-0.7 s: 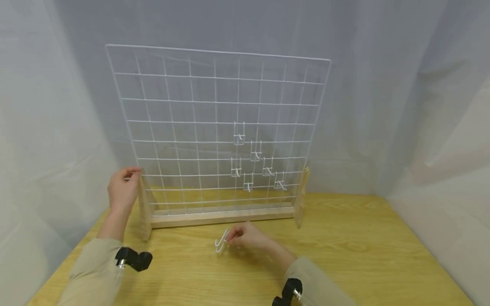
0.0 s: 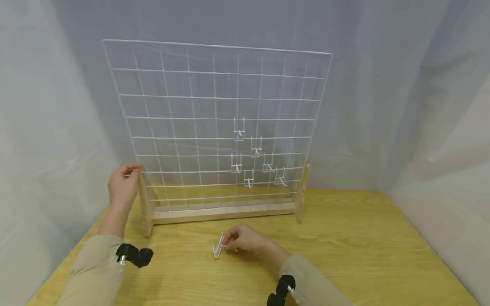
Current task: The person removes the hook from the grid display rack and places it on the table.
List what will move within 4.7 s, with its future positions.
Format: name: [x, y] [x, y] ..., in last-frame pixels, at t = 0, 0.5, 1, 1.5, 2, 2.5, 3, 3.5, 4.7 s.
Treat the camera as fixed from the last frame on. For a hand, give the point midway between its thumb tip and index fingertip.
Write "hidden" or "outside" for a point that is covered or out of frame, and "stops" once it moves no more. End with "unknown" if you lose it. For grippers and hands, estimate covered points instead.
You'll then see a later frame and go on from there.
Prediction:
right hand: [220, 244] [220, 245] [221, 246] [226, 241] [237, 231] [251, 213] [267, 198] [280, 186] [273, 179]

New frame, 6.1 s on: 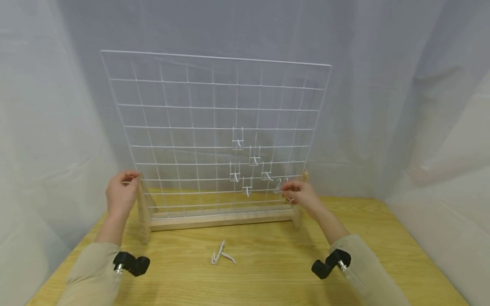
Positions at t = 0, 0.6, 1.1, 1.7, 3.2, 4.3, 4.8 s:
white wire hook: [283, 187] [279, 200] [274, 208] [269, 216] [247, 247] [244, 252] [244, 251]
right hand: [275, 191] [274, 203] [271, 211] [267, 219] [246, 247] [243, 250] [243, 251]

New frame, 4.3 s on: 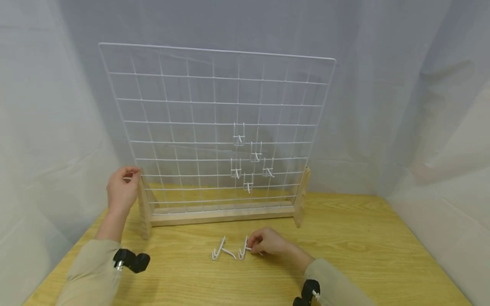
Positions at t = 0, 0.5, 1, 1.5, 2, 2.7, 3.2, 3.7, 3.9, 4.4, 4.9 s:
right hand: [244, 247] [244, 247] [244, 244] [248, 236] [254, 221] [264, 198] [268, 186] [267, 173] [266, 170] [262, 168] [261, 169]

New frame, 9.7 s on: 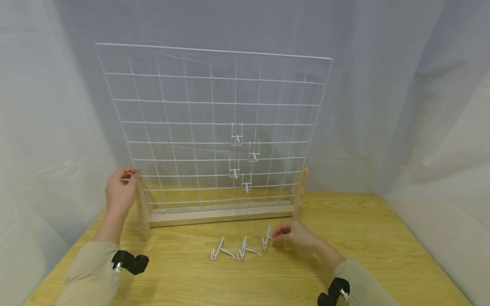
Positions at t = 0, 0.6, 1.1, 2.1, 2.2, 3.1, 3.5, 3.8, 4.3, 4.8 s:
right hand: [267, 235] [265, 241] [264, 243] [265, 245] [265, 244] [267, 231] [264, 218] [262, 207] [256, 196] [251, 188]

